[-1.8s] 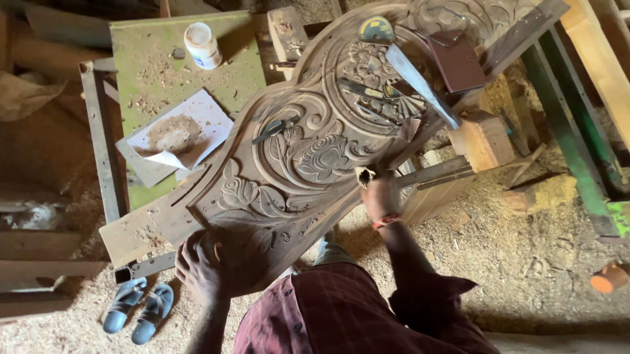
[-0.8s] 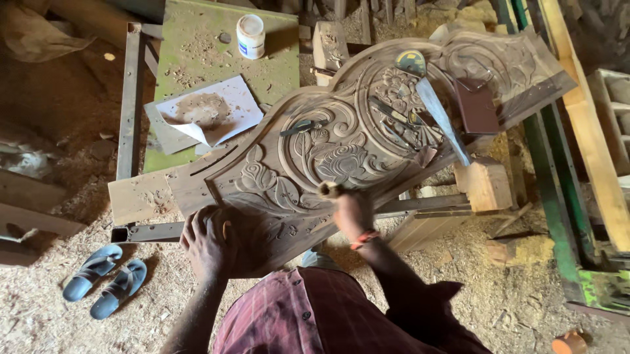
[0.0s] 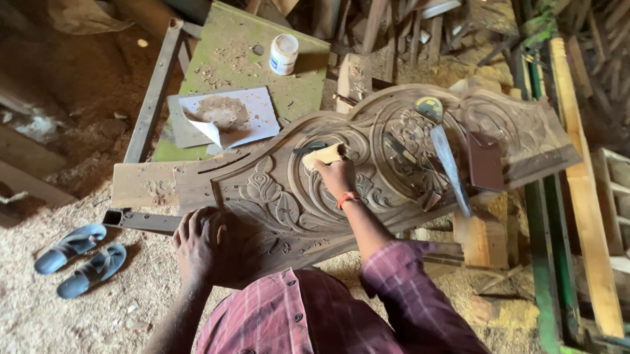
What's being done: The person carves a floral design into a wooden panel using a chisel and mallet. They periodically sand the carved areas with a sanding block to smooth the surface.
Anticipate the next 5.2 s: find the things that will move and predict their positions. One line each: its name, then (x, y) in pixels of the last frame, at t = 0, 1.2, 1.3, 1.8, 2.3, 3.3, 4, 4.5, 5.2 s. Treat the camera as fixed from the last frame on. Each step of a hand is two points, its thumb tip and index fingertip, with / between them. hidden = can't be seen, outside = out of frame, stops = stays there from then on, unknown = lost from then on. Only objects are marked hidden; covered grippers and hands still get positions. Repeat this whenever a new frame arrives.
yellow rolled sanding block: (325, 155) (321, 151) (312, 147) (291, 158) (261, 165) (311, 172) (343, 234) (322, 244) (356, 225)
left hand: (224, 228)/(216, 212) (237, 222)/(231, 207) (237, 222)/(230, 207) (225, 222)/(210, 210) (218, 222)/(208, 208) (206, 219)/(191, 211) (215, 223)/(198, 210) (215, 223)/(200, 211) (226, 225)/(220, 213)
right hand: (314, 163)/(317, 159) (313, 160)/(311, 156) (307, 150)/(308, 148) (282, 157)/(288, 157) (251, 173)/(249, 169) (307, 178)/(310, 174) (340, 239)/(342, 230) (318, 250)/(318, 240) (346, 222)/(345, 213)

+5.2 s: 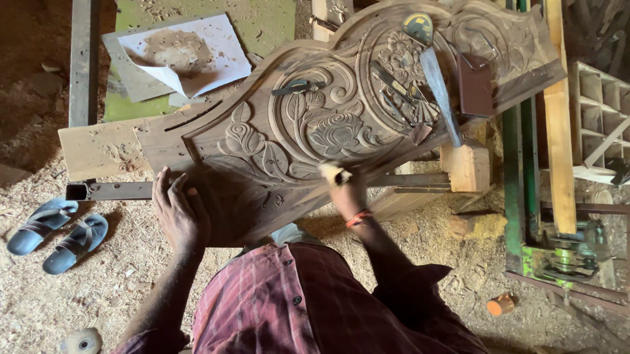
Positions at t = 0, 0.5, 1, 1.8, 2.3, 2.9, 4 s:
yellow rolled sanding block: (336, 174) (312, 185) (348, 141) (270, 135) (273, 176) (236, 198) (228, 168)
left hand: (191, 188)/(183, 176) (212, 182)/(200, 166) (322, 209)/(333, 193) (355, 178)/(346, 149) (350, 179)/(342, 153) (356, 176)/(343, 151) (344, 171)/(337, 148)
right hand: (324, 172)/(323, 163) (306, 190)/(310, 188) (340, 156)/(335, 149) (272, 145)/(263, 140) (279, 183)/(270, 182) (239, 204)/(230, 202) (241, 189)/(231, 185)

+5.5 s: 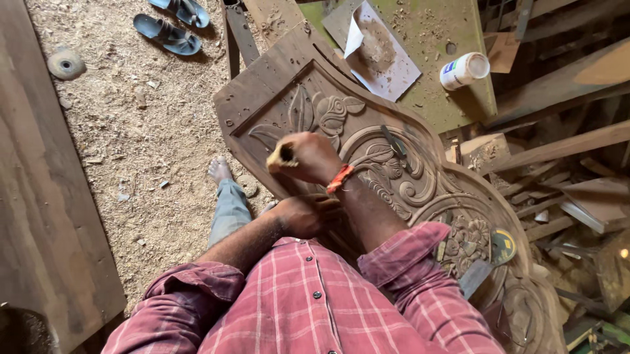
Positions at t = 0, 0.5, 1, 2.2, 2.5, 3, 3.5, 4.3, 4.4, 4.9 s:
yellow rolled sanding block: (282, 155) (335, 166) (341, 151) (429, 200) (423, 208) (406, 199) stops
thin metal chisel: hidden hidden (423, 243) (423, 243) (423, 243) (423, 243) (421, 250) (406, 213) (397, 212) (366, 144)
long dark wooden mallet stick: (472, 281) (472, 281) (472, 281) (472, 281) (472, 281) (472, 281) (472, 281) (472, 281) (472, 281) (461, 298)
left hand: (324, 226)/(340, 216) (317, 236)/(327, 228) (306, 230)/(323, 230) (314, 169)/(311, 165) (315, 168)/(312, 159) (373, 173)/(373, 167) (351, 225)/(354, 223) (381, 206)/(383, 207) (366, 201)/(365, 202) (354, 149)/(356, 142)
right hand: (271, 168)/(279, 157) (329, 179)/(334, 169) (327, 155)/(331, 151) (405, 198)/(402, 198) (410, 210)/(396, 218) (421, 243)/(426, 244) (409, 240)/(418, 245) (386, 213)/(391, 209) (377, 211)/(388, 204) (476, 267)/(496, 278)

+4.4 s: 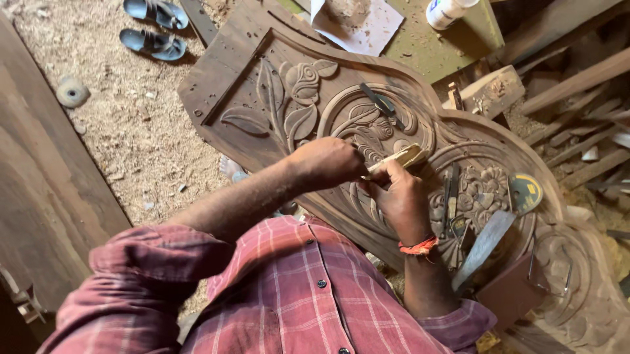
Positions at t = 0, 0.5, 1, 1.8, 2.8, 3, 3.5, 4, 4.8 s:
thin metal chisel: (366, 178) (329, 113) (328, 127) (342, 130) (341, 126) (338, 125) (335, 124) (318, 119) (298, 107)
long dark wooden mallet stick: (481, 250) (483, 264) (490, 266) (383, 144) (379, 140) (408, 133) (376, 135) (372, 120) (340, 93)
left hand: (352, 174)/(352, 175) (331, 122)/(333, 115) (327, 130)/(331, 125) (330, 141)/(334, 129) (322, 135)/(327, 128) (322, 132)/(327, 128) (326, 129)/(329, 126) (317, 129)/(318, 121) (307, 129)/(301, 113)
right hand: (359, 182)/(371, 174) (498, 230)/(523, 240) (493, 233)/(502, 253) (377, 180)/(402, 156) (374, 175)/(393, 155) (381, 171)/(406, 149) (375, 171)/(397, 142) (375, 160)/(397, 124) (364, 140)/(375, 93)

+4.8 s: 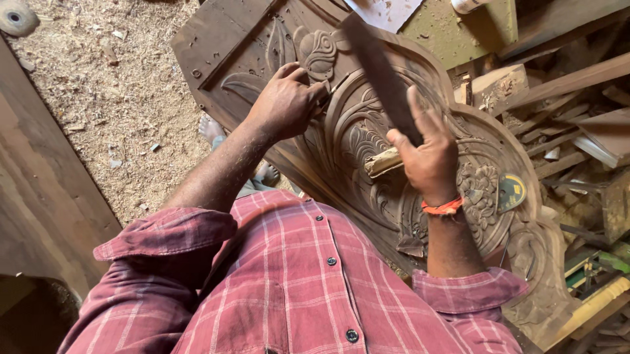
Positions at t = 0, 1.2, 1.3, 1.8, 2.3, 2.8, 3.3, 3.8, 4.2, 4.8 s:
thin metal chisel: (332, 90) (330, 86) (331, 85) (327, 92) (326, 80) (283, 86) (333, 164) (321, 145) (321, 161) (301, 160)
long dark wooden mallet stick: (384, 84) (394, 85) (397, 84) (372, 76) (392, 52) (405, 75) (416, 130) (371, 197) (386, 199) (313, 219)
left hand: (324, 112)/(319, 94) (320, 103)/(325, 80) (321, 102)/(324, 82) (320, 103)/(317, 91) (316, 100)/(313, 89) (295, 100)/(292, 96) (331, 174)/(345, 161) (322, 171)/(330, 158) (322, 176)/(326, 165) (300, 175)/(307, 164)
right hand: (389, 133)/(413, 87) (394, 139)/(415, 96) (395, 137)/(418, 94) (382, 123)/(401, 75) (381, 96)/(405, 42) (397, 128)/(407, 98) (403, 169)/(420, 141) (384, 201)/(396, 182) (366, 220)/(373, 209) (286, 222)/(279, 220)

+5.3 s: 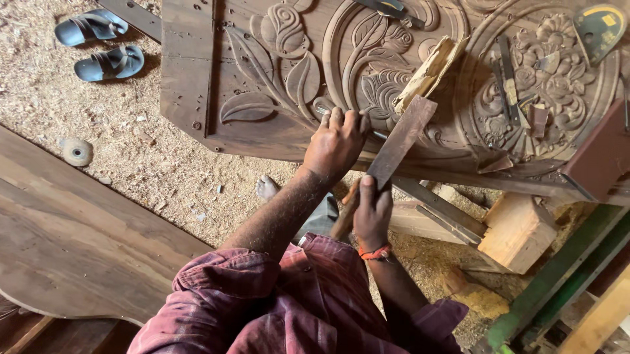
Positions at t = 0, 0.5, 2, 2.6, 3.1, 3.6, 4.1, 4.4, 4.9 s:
thin metal chisel: (354, 125) (346, 119) (294, 73) (304, 68) (300, 69) (292, 67) (294, 56) (293, 68) (277, 69)
long dark wooden mallet stick: (388, 161) (390, 161) (427, 96) (382, 34) (329, 20) (321, 23) (311, 29) (308, 34) (312, 10)
left hand: (359, 132)/(359, 111) (351, 128)/(352, 106) (301, 83)/(301, 59) (306, 84)/(299, 76) (303, 82)/(294, 75) (294, 77)/(294, 75) (292, 72)/(291, 69) (298, 77)/(293, 76) (286, 82)/(285, 82)
right hand: (372, 180)/(364, 180) (378, 179)/(371, 179) (417, 124)/(412, 110) (396, 93)/(395, 70) (357, 71)/(351, 4) (357, 64)/(336, 9) (353, 53)/outside (354, 52)/outside (331, 51)/outside

